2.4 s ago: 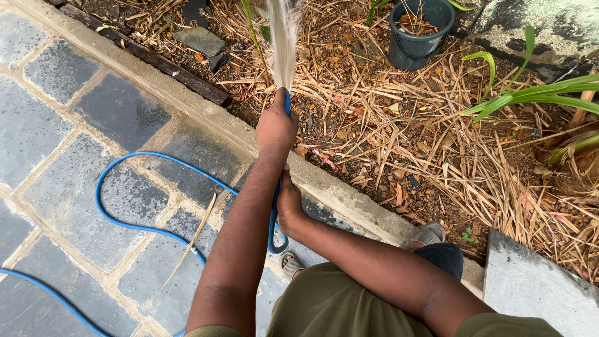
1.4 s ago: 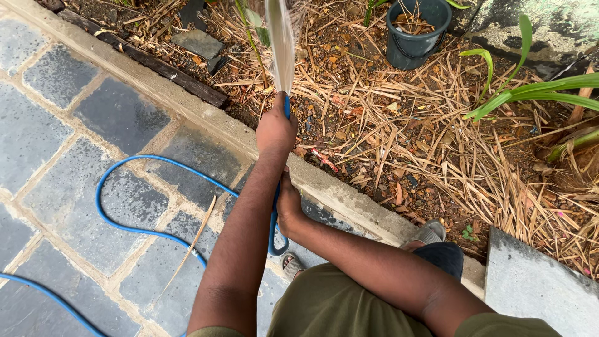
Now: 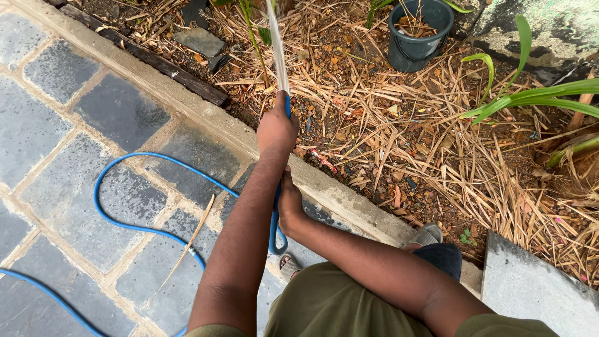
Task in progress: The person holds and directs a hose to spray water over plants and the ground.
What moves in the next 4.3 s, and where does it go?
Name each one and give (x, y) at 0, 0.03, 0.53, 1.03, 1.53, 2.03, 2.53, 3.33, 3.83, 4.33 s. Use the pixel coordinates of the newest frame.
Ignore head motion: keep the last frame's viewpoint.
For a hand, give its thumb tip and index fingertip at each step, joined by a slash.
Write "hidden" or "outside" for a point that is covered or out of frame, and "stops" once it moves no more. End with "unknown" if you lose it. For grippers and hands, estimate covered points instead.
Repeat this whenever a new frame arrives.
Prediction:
blue garden hose: (275, 215) (275, 216) (275, 216) (275, 217) (274, 218) (269, 202) (264, 200) (253, 198) (274, 203) (281, 212)
left hand: (291, 118)/(280, 92) (291, 118)/(280, 92) (289, 117)/(279, 92) (289, 118)/(277, 93) (288, 118)/(276, 95) (272, 120)/(253, 94) (255, 119)/(232, 93) (223, 96)/(185, 71) (266, 110)/(244, 84) (289, 119)/(275, 93)
right hand: (288, 169)/(267, 180) (288, 168)/(267, 180) (288, 169)/(268, 185) (287, 168)/(267, 184) (286, 171)/(270, 190) (276, 173)/(267, 199) (269, 176)/(262, 203) (258, 171)/(251, 202) (280, 175)/(270, 200) (292, 179)/(274, 184)

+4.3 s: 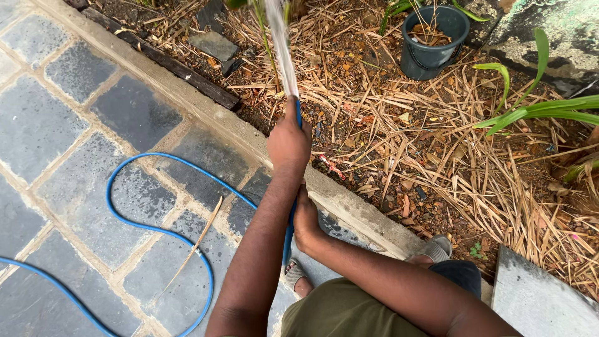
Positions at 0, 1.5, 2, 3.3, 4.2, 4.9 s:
left hand: (303, 122)/(291, 97) (314, 123)/(305, 96) (296, 141)/(285, 120) (307, 146)/(300, 123) (301, 140)/(292, 116) (306, 142)/(299, 118)
right hand: (304, 183)/(286, 186) (308, 182)/(290, 186) (298, 188)/(288, 210) (304, 191)/(288, 207) (295, 188)/(280, 191) (299, 187)/(283, 191)

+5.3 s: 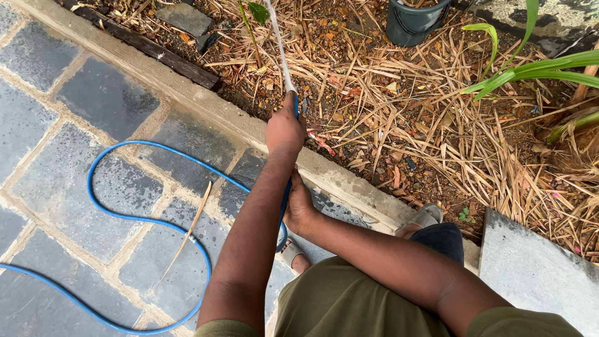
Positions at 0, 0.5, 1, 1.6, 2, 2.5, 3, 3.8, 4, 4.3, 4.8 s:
right hand: (293, 167)/(277, 170) (292, 167)/(277, 170) (292, 169)/(278, 171) (292, 169)/(277, 174) (291, 169)/(277, 172) (291, 171)/(276, 175) (291, 171)/(275, 177) (294, 167)/(282, 183) stops

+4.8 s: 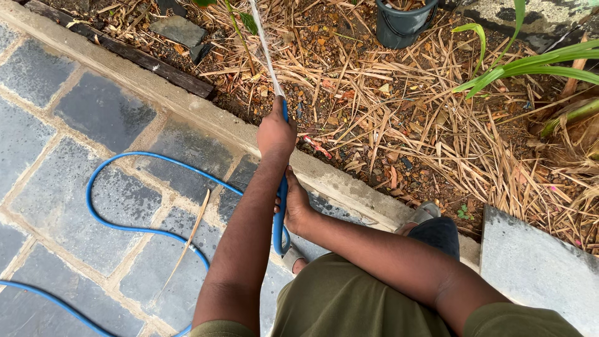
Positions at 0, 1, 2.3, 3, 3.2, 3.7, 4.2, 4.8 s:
blue garden hose: (283, 198) (284, 197) (285, 198) (285, 198) (286, 197) (284, 197) (285, 191) (285, 178)
left hand: (288, 121)/(279, 97) (291, 121)/(280, 97) (292, 120)/(282, 96) (293, 122)/(282, 98) (293, 121)/(283, 96) (296, 120)/(284, 94) (297, 117)/(285, 94) (267, 150)/(280, 161)
right hand: (289, 168)/(277, 186) (291, 167)/(280, 187) (291, 168)/(281, 186) (291, 168)/(279, 187) (292, 167)/(280, 184) (292, 167)/(281, 185) (292, 164)/(279, 184) (293, 148)/(280, 170)

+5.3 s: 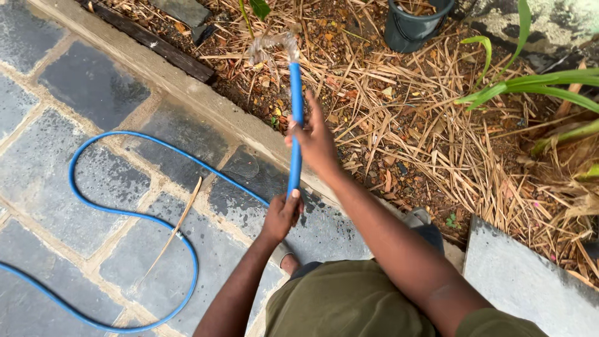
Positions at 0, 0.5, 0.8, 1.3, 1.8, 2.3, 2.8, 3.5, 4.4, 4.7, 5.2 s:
blue garden hose: (296, 168) (297, 166) (303, 166) (310, 171) (303, 165) (287, 161) (291, 166) (295, 173) stops
left hand: (294, 189)/(299, 212) (296, 199)/(294, 225) (300, 204)/(295, 229) (307, 209)/(293, 232) (299, 198)/(290, 220) (282, 178)/(288, 209) (288, 181)/(291, 215) (292, 188)/(293, 221) stops
right hand: (292, 123)/(307, 96) (296, 121)/(311, 70) (303, 128)/(306, 86) (311, 137)/(318, 96) (307, 126)/(312, 96) (282, 137)/(290, 96) (287, 141)/(296, 99) (291, 146)/(299, 116) (292, 147)/(299, 116) (291, 143)/(297, 114) (293, 151)/(301, 114)

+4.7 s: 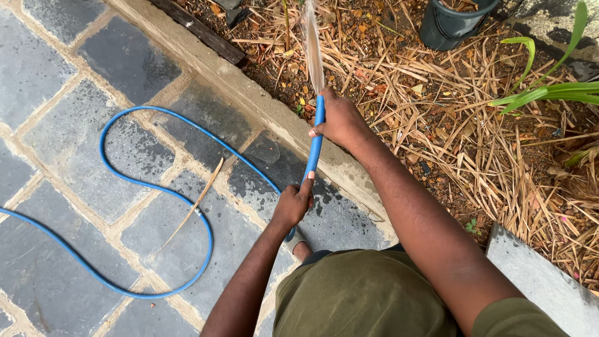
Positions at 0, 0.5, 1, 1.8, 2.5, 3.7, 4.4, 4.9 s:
right hand: (313, 130)/(322, 101) (314, 138)/(326, 101) (315, 137)/(326, 100) (313, 137)/(321, 102) (315, 143)/(327, 110) (315, 144)/(326, 108) (313, 141)/(322, 112) (313, 138)/(323, 104)

